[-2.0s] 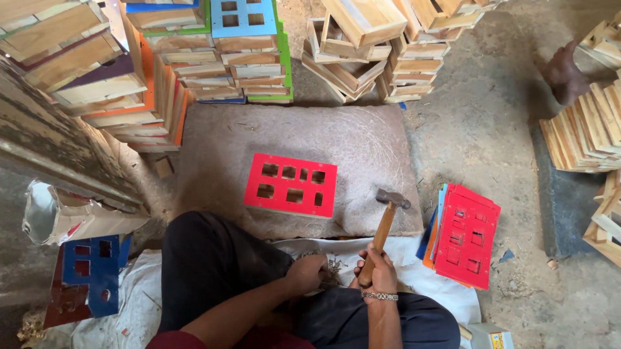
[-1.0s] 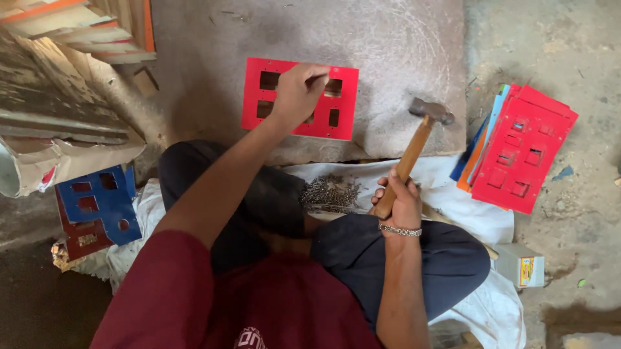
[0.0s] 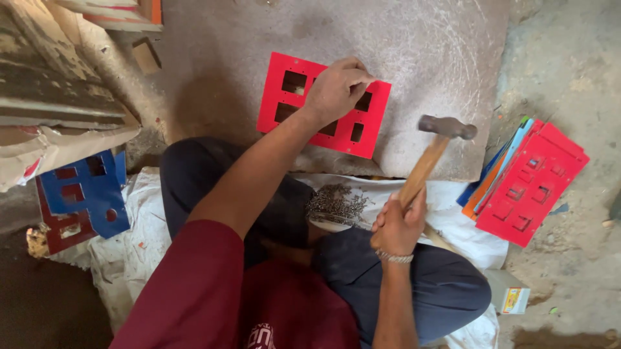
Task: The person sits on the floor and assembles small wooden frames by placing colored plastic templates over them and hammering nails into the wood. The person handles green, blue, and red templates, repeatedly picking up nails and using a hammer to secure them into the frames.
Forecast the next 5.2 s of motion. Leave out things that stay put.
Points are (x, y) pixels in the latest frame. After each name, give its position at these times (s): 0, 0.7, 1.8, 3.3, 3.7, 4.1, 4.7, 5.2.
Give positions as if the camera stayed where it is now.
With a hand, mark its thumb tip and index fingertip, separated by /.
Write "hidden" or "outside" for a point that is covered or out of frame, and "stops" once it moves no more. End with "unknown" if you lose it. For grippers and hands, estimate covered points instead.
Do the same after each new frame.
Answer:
ball-peen hammer with wooden handle: (425, 167) (390, 119) (416, 162) (418, 162) (419, 161) (421, 153) (418, 145) (387, 109)
left hand: (366, 83)/(372, 80) (365, 82)/(360, 48) (360, 84)/(365, 70) (348, 183)/(347, 180) (354, 88)/(363, 81) (364, 73)/(372, 70) (368, 75)/(375, 68) (363, 77)/(359, 35)
right hand: (393, 193)/(410, 180) (372, 167)/(395, 139) (398, 184)/(422, 167) (402, 185)/(421, 164) (403, 183)/(422, 162) (403, 180)/(422, 160) (390, 177)/(430, 153) (372, 160)/(395, 129)

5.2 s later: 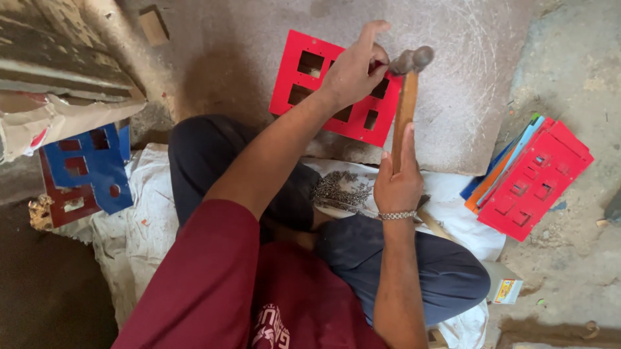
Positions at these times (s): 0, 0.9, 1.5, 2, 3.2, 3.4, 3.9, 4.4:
ball-peen hammer with wooden handle: (407, 107) (548, 181) (430, 147) (424, 186) (435, 196) (435, 188) (430, 177) (370, 117)
left hand: (383, 71)/(384, 29) (373, 65)/(380, 33) (376, 67)/(380, 42) (342, 210)/(346, 203) (338, 166)/(339, 164) (319, 78)/(322, 72) (318, 48)/(322, 46) (317, 48)/(322, 43)
right hand: (387, 156)/(413, 127) (423, 166)/(461, 146) (393, 186)/(432, 168) (405, 198)/(430, 180) (413, 211)/(440, 191) (411, 203)/(436, 183) (399, 199)/(439, 181) (351, 167)/(377, 135)

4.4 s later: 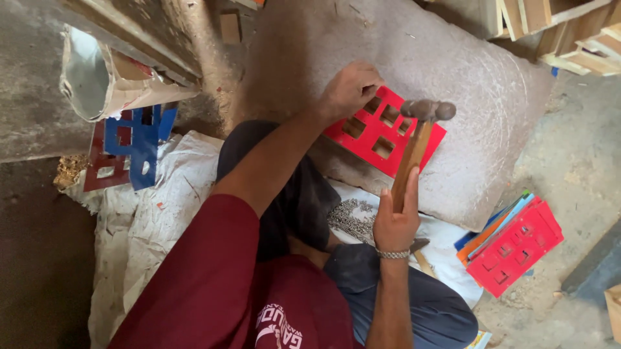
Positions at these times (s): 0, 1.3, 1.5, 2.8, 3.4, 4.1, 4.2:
ball-peen hammer with wooden handle: (414, 153) (543, 153) (397, 123) (421, 220) (418, 212) (419, 222) (420, 221)
wooden box with red cutout plate: (385, 131) (385, 131) (385, 131) (385, 204) (353, 288) (382, 138) (374, 135)
left hand: (377, 85)/(383, 83) (371, 81)/(375, 50) (370, 82)/(376, 58) (357, 202)/(380, 207) (338, 236)/(396, 282) (361, 174)/(384, 106) (348, 170)/(384, 110)
right hand: (387, 191)/(417, 169) (448, 172)/(499, 166) (394, 163)/(425, 142) (399, 228)/(422, 219) (408, 229)/(415, 216) (398, 232)/(422, 221) (399, 232)/(423, 222)

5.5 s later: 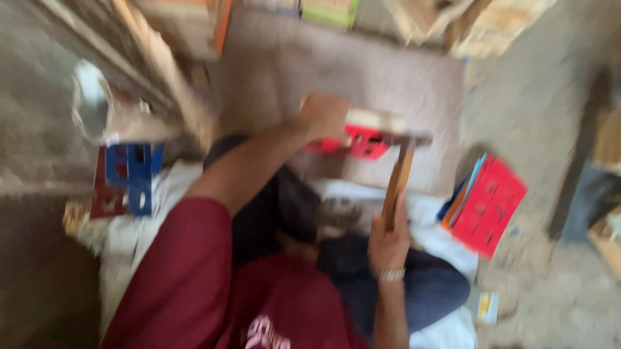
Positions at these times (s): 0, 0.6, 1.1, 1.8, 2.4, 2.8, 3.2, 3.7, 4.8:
ball-peen hammer with wooden handle: (399, 176) (410, 200) (383, 185) (398, 194) (399, 192) (400, 192) (400, 190) (403, 167) (385, 138)
wooden box with red cutout plate: (351, 134) (331, 128) stops
left hand: (347, 148)/(344, 119) (338, 183)/(334, 179) (313, 113)/(303, 111) (344, 226)/(351, 213) (352, 195)/(345, 193) (361, 119)/(363, 113) (364, 109)/(370, 107) (369, 116)/(372, 113) (367, 116)/(363, 91)
right hand: (378, 218)/(406, 195) (387, 223)/(414, 207) (363, 208)/(388, 188) (384, 207)/(404, 195) (384, 206)/(404, 193) (385, 206)/(406, 194) (384, 204)/(404, 193) (379, 196)/(405, 178) (371, 175)/(388, 152)

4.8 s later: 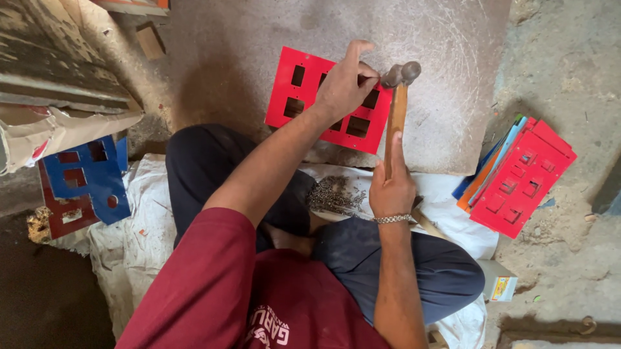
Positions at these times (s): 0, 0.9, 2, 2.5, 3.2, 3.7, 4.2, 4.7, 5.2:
ball-peen hammer with wooden handle: (397, 116) (414, 122) (415, 181) (410, 176) (413, 174) (368, 154) (331, 93) (330, 88) (420, 113)
left hand: (375, 81)/(369, 47) (364, 78)/(366, 57) (333, 204)/(334, 202) (326, 138)/(316, 134) (303, 55)/(312, 49) (303, 64)/(314, 55) (303, 58)/(292, 18) (303, 55)/(287, 13) (296, 54)/(286, 21)
right hand: (378, 163)/(400, 135) (381, 164)/(407, 144) (394, 195)/(421, 180) (389, 191)/(418, 175) (387, 193)/(421, 177) (350, 192)/(379, 164) (324, 143)/(338, 105) (325, 140)/(338, 103) (340, 138)/(367, 111)

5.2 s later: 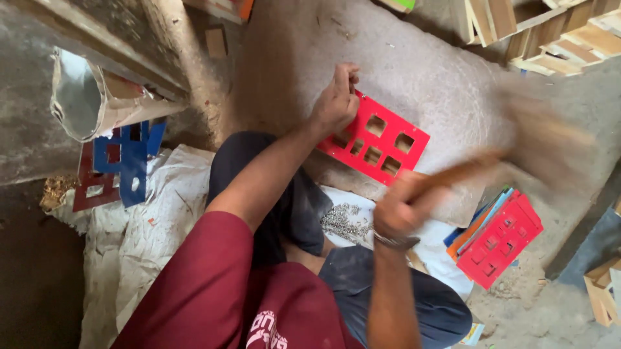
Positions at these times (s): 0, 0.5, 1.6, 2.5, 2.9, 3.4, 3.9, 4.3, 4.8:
ball-peen hammer with wooden handle: (471, 167) (412, 197) (413, 182) (414, 224) (416, 216) (426, 214) (438, 201) (435, 206) (410, 210)
wooden box with red cutout plate: (373, 139) (373, 139) (373, 129) (376, 182) outside hidden hidden hidden hidden
open wooden box frame: hidden hidden hidden outside outside outside outside (509, 32) (338, 118)
left hand: (352, 95)/(354, 68) (342, 98)/(355, 88) (340, 94)/(335, 87) (330, 214)/(355, 213) outside outside outside (481, 104)/(492, 84) (372, 155)/(368, 133)
right hand: (393, 172)/(428, 156) (386, 220)/(416, 203) (387, 210)/(420, 190) (398, 231)/(421, 220) (399, 223)/(421, 215) (412, 220)/(430, 212) (424, 209)/(441, 201) (421, 213)/(440, 204) (400, 217)/(421, 209)

